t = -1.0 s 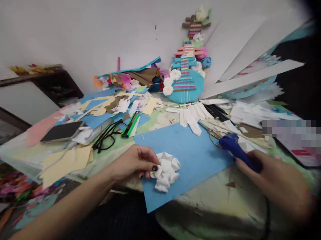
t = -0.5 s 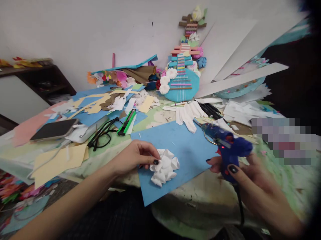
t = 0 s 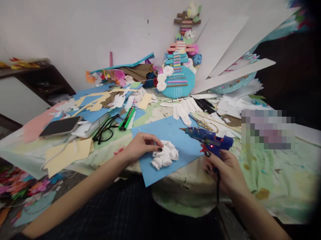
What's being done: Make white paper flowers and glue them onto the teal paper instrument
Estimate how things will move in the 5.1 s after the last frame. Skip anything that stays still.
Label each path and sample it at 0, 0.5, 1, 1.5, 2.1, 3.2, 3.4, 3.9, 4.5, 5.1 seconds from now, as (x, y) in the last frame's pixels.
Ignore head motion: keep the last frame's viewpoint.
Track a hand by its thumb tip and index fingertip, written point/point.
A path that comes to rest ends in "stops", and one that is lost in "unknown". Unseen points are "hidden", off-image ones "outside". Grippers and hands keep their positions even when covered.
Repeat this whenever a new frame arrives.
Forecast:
blue hot glue gun: (212, 142) (204, 149) (202, 150) (203, 150) (200, 152) (197, 152) (197, 152) (200, 150) (197, 150) (197, 149)
left hand: (162, 150)/(163, 148) (162, 147)/(163, 143) (161, 147)/(162, 145) (161, 146)/(162, 143) (160, 145)/(164, 146) stops
right hand: (205, 153)/(206, 152) (204, 160)/(214, 149) (204, 163)/(220, 153) (205, 162)/(221, 153) (203, 163)/(218, 150) (198, 164)/(212, 152) (197, 164)/(212, 153) (202, 163)/(216, 147) (200, 162)/(212, 146) (199, 160)/(212, 145)

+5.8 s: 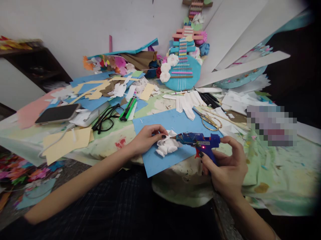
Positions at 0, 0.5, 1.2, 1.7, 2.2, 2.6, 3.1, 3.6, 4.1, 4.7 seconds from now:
blue hot glue gun: (201, 143) (204, 141) (212, 140) (221, 141) (224, 141) (223, 144) (216, 147) (203, 149) (198, 148) (196, 150)
right hand: (202, 153)/(220, 142) (205, 152)/(225, 142) (209, 151)/(217, 143) (213, 152)/(224, 146) (218, 146)/(232, 138) (217, 150)/(234, 144) (210, 154)/(223, 146) (199, 159)/(206, 149) (194, 157)/(200, 147) (193, 158)/(198, 151)

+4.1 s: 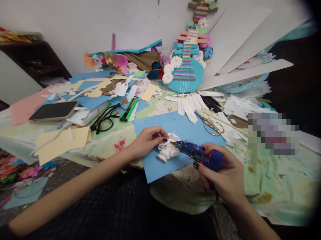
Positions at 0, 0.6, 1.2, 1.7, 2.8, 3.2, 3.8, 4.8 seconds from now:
blue hot glue gun: (202, 154) (200, 156) (202, 154) (201, 157) (208, 153) (205, 154) (204, 154) (210, 152)
right hand: (197, 163)/(204, 153) (196, 165)/(203, 158) (197, 163)/(207, 153) (197, 163)/(205, 158) (201, 159)/(210, 150) (200, 162)/(206, 152) (199, 160)/(206, 151) (203, 159)/(215, 150)

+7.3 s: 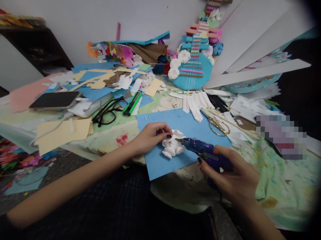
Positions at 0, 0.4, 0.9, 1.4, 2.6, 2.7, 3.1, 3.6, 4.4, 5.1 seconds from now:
blue hot glue gun: (209, 153) (207, 153) (212, 154) (210, 155) (221, 156) (221, 157) (225, 157) (231, 155) (225, 177) (212, 159)
right hand: (206, 157)/(210, 153) (204, 157)/(207, 153) (207, 159)/(213, 154) (206, 160)/(210, 155) (211, 161)/(231, 150) (211, 161)/(233, 149) (213, 161)/(234, 157) (252, 159)/(239, 154) (240, 187)/(216, 171) (217, 160)/(200, 156)

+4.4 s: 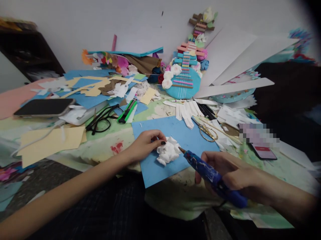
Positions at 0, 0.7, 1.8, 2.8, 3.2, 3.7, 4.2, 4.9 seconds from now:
blue hot glue gun: (213, 179) (200, 162) (196, 159) (196, 162) (196, 158) (212, 161) (221, 148) (217, 138)
right hand: (226, 186)/(206, 174) (207, 164)/(192, 162) (201, 161)/(190, 163) (202, 164)/(192, 164) (202, 159)/(192, 161) (217, 170)/(202, 159) (221, 154)/(214, 148) (207, 134)/(218, 136)

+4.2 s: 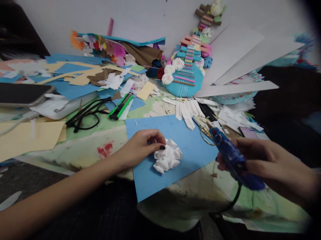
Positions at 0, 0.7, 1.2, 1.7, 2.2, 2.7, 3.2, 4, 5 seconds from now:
blue hot glue gun: (233, 157) (221, 142) stops
left hand: (164, 146)/(165, 146) (165, 146)/(165, 147) (165, 145)/(165, 146) (169, 148)/(167, 146) (170, 148)/(167, 146) (170, 147)/(168, 145) (172, 148)/(170, 143) (174, 140)/(167, 134) (175, 145)/(166, 134)
right hand: (232, 164)/(221, 155) (209, 137)/(220, 140) (194, 150)/(193, 150) (177, 149)/(174, 144) (175, 152)/(173, 146) (171, 152)/(172, 145) (171, 152)/(173, 143) (173, 147)/(173, 133) (178, 162)/(174, 136)

